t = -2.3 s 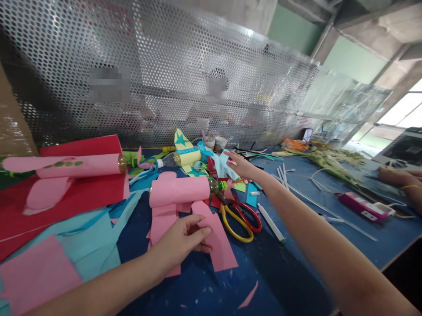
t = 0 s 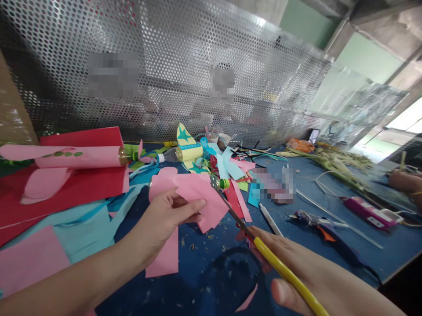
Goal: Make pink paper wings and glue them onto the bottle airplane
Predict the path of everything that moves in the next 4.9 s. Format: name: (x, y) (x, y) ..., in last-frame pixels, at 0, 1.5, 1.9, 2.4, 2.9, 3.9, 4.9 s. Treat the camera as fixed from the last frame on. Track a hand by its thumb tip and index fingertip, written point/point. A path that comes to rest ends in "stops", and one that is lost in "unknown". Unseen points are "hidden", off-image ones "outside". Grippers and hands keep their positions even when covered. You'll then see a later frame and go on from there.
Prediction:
scissors with yellow and red handles: (260, 244) (256, 241) (255, 240) (255, 242) (252, 244) (245, 244) (242, 244)
small pink paper piece: (203, 202) (202, 202) (202, 202) (202, 202) (202, 202) (209, 213) (212, 223)
left hand: (211, 203)/(192, 208) (208, 203)/(198, 203) (206, 201)/(199, 202) (207, 203)/(200, 202) (205, 197)/(198, 205) (208, 206)/(200, 218) (212, 216)/(197, 227)
right hand: (272, 294)/(229, 234) (270, 285)/(244, 256) (268, 284)/(252, 261) (265, 285)/(257, 264) (266, 293)/(248, 264) (262, 290)/(235, 262) (252, 283)/(239, 265)

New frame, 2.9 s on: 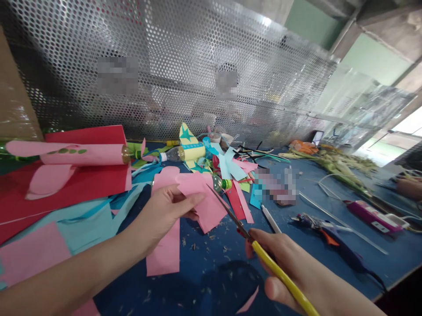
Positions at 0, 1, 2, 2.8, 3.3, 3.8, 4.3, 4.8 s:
scissors with yellow and red handles: (256, 246) (249, 246) (246, 246) (241, 192) stops
small pink paper piece: (205, 202) (212, 213) (214, 223) (217, 241) (230, 267) (223, 244) (226, 248) (226, 253)
left hand: (208, 197)/(200, 204) (211, 206)/(203, 218) (215, 216)/(200, 227) (220, 239)/(212, 234) (230, 259)/(220, 260) (203, 236)/(209, 237) (202, 228)/(204, 234) (202, 228)/(203, 235)
right hand: (270, 296)/(250, 265) (266, 292)/(238, 263) (255, 285)/(241, 266) (243, 191)/(249, 193) (230, 232)/(232, 235) (223, 222)/(223, 218) (226, 224)/(219, 228) (226, 226)/(215, 232)

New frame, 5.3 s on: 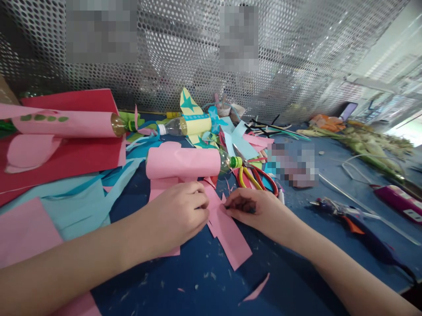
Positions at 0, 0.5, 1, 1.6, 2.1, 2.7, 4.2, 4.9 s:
small pink paper piece: (231, 238) (232, 240) (233, 240) (234, 240) (232, 237) (232, 236) (250, 255) (242, 252)
white marker with green end: (282, 197) (282, 197) (282, 197) (282, 197) (282, 197) (282, 197) (299, 181) (343, 165)
left hand: (208, 216)/(205, 225) (193, 230)/(202, 223) (193, 227)/(206, 221) (203, 212)/(210, 216) (204, 209)/(212, 215) (209, 212)/(212, 217) (245, 280)/(251, 277) (231, 277)/(253, 259)
right hand: (227, 210)/(225, 210) (230, 211)/(220, 214) (233, 211)/(221, 215) (234, 210)/(221, 213) (234, 210)/(221, 213) (237, 204)/(226, 206) (285, 188)/(277, 187) (331, 142)/(323, 158)

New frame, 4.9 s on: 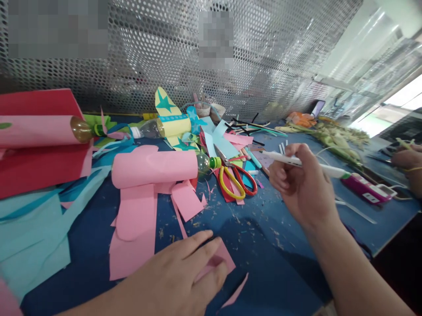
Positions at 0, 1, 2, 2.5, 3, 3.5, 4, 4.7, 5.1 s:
small pink paper piece: (220, 259) (218, 257) (219, 245) stops
white marker with green end: (305, 164) (238, 214) (232, 214) (231, 217) (232, 215) (237, 210) (243, 207) (235, 212) (232, 216)
left hand: (209, 289)/(231, 266) (221, 283)/(224, 260) (205, 282)/(221, 268) (205, 276)/(220, 270) (205, 274)/(221, 269) (209, 272)/(221, 265) stops
right hand: (295, 142)/(289, 157) (217, 219)/(222, 212) (213, 208)/(228, 214) (211, 214)/(227, 217) (213, 211)/(228, 216) (221, 205)/(233, 210) (227, 204)/(242, 210) (219, 205)/(232, 211) (214, 214)/(227, 215)

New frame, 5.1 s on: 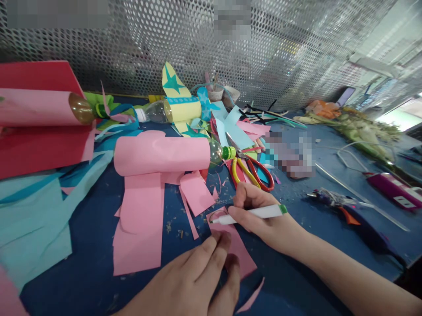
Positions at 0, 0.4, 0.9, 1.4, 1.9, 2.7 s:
small pink paper piece: (235, 244) (235, 244) (235, 243) (235, 243) (227, 248) (227, 249)
white marker with green end: (251, 214) (252, 214) (264, 200) (264, 201) (290, 185) (291, 206)
left hand: (221, 276)/(235, 269) (219, 277)/(233, 270) (222, 274)/(234, 265) (222, 276)/(233, 267) (213, 266)/(221, 259) (203, 259)/(227, 262)
right hand: (228, 210)/(244, 213) (230, 211)/(248, 214) (243, 198)/(259, 203) (242, 198)/(258, 204) (283, 183)/(260, 172) (269, 168)/(272, 171)

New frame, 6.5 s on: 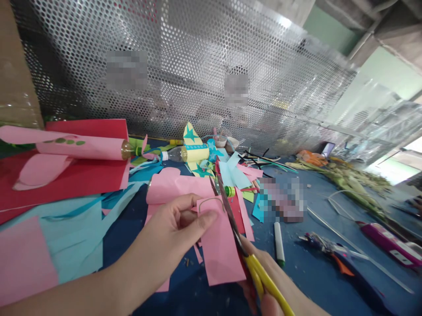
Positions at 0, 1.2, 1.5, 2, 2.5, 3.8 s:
small pink paper piece: (220, 242) (212, 240) (203, 236) (197, 231) (195, 223) (200, 235)
left hand: (217, 210)/(209, 221) (216, 209)/(205, 222) (214, 203)/(198, 218) (213, 202)/(211, 210) (209, 198)/(208, 209) (216, 210)/(216, 225)
right hand: (259, 306)/(224, 271) (251, 299)/(236, 272) (235, 273)/(234, 271) (235, 287)/(232, 273) (252, 309)/(240, 278) unknown

